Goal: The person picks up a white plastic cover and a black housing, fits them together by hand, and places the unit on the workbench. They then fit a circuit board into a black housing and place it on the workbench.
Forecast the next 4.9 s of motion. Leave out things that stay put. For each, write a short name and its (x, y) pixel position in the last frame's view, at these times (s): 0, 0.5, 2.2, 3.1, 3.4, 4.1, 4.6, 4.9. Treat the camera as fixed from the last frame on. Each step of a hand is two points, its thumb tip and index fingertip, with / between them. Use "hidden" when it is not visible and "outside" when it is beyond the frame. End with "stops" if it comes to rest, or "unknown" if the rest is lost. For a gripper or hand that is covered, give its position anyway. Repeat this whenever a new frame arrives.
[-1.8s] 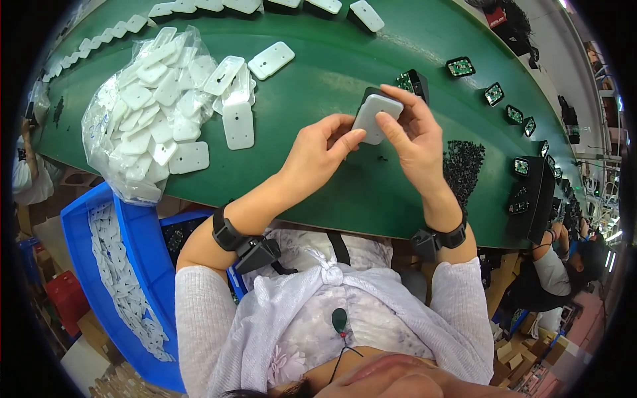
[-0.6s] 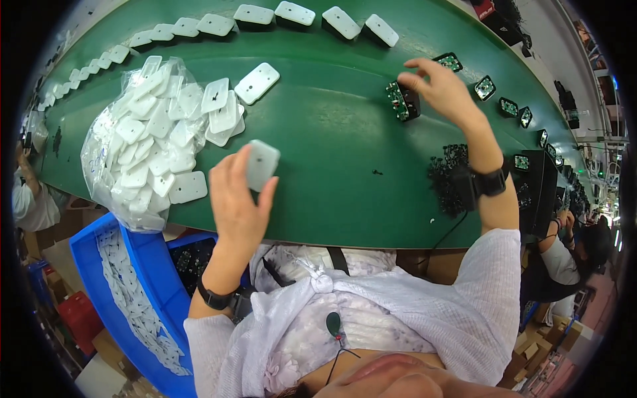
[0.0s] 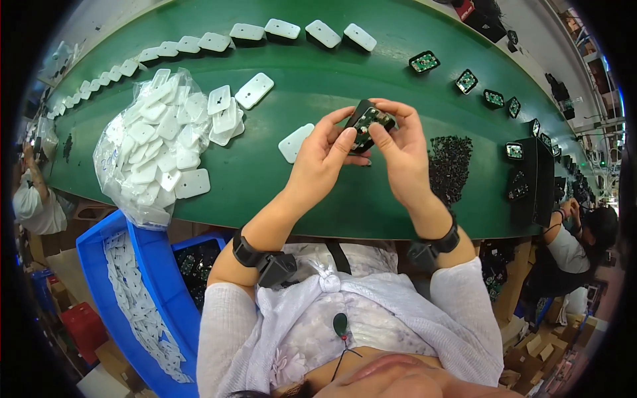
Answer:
white plastic cover: (297, 143) (297, 143) (297, 143) (297, 143) (297, 143) (307, 139) (328, 149) (330, 146)
black housing with circuit board: (368, 125) (362, 149) (351, 160) (348, 160) (357, 200) (383, 150) (348, 137) (318, 151)
left hand: (351, 129)/(356, 113) (351, 158)/(348, 130) (340, 164)/(336, 144) (337, 163)/(337, 142) (347, 198)/(360, 165) (305, 148)/(304, 130) (311, 127)/(312, 119) (292, 151)/(317, 129)
right hand: (370, 128)/(373, 106) (369, 146)/(374, 121) (356, 164)/(362, 142) (361, 164)/(362, 142) (371, 183)/(351, 172) (405, 148)/(381, 139) (359, 143)/(355, 120) (340, 158)/(329, 136)

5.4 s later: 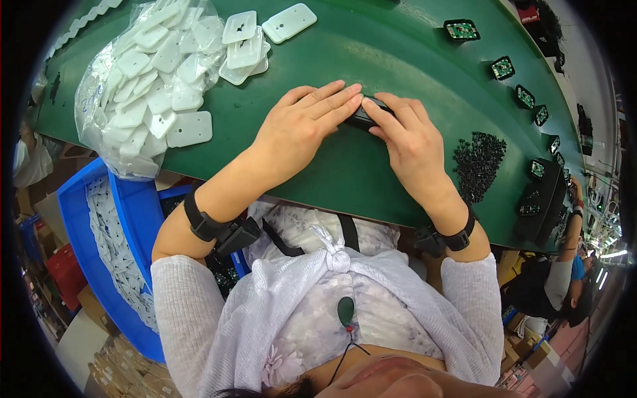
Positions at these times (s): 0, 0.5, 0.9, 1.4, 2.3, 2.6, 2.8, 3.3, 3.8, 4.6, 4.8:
white plastic cover: (379, 108) (390, 106) (423, 35) outside outside stops
black housing with circuit board: (366, 111) (380, 97) (426, 41) outside stops
white plastic cover: (289, 23) (289, 23) (289, 23) (289, 23) (342, 50) (345, 85) (349, 88) (370, 105) (386, 102) (410, 98) (433, 46)
black housing with circuit board: (461, 30) (461, 30) (461, 30) (461, 30) (439, 27) (438, 59) (434, 75) (388, 102) (379, 101) (399, 80) (427, 33)
left hand: (326, 123)/(359, 100) (369, 112)/(363, 109) (355, 100)/(358, 92) (355, 113)/(359, 101) (334, 60)/(335, 44) (316, 85)/(328, 64) (329, 82)/(363, 69) (354, 98)/(370, 77) (335, 109)/(379, 91) (392, 103)/(393, 97) (381, 90)/(383, 84)
right hand: (379, 127)/(371, 99) (391, 103)/(394, 69) (430, 29)/(434, 15) outside (450, 14)/(453, 24) (446, 64)/(449, 43) (443, 85)/(449, 60) (406, 120)/(410, 94) (392, 123)/(394, 98) (419, 97)/(422, 63) (436, 44)/(441, 17)

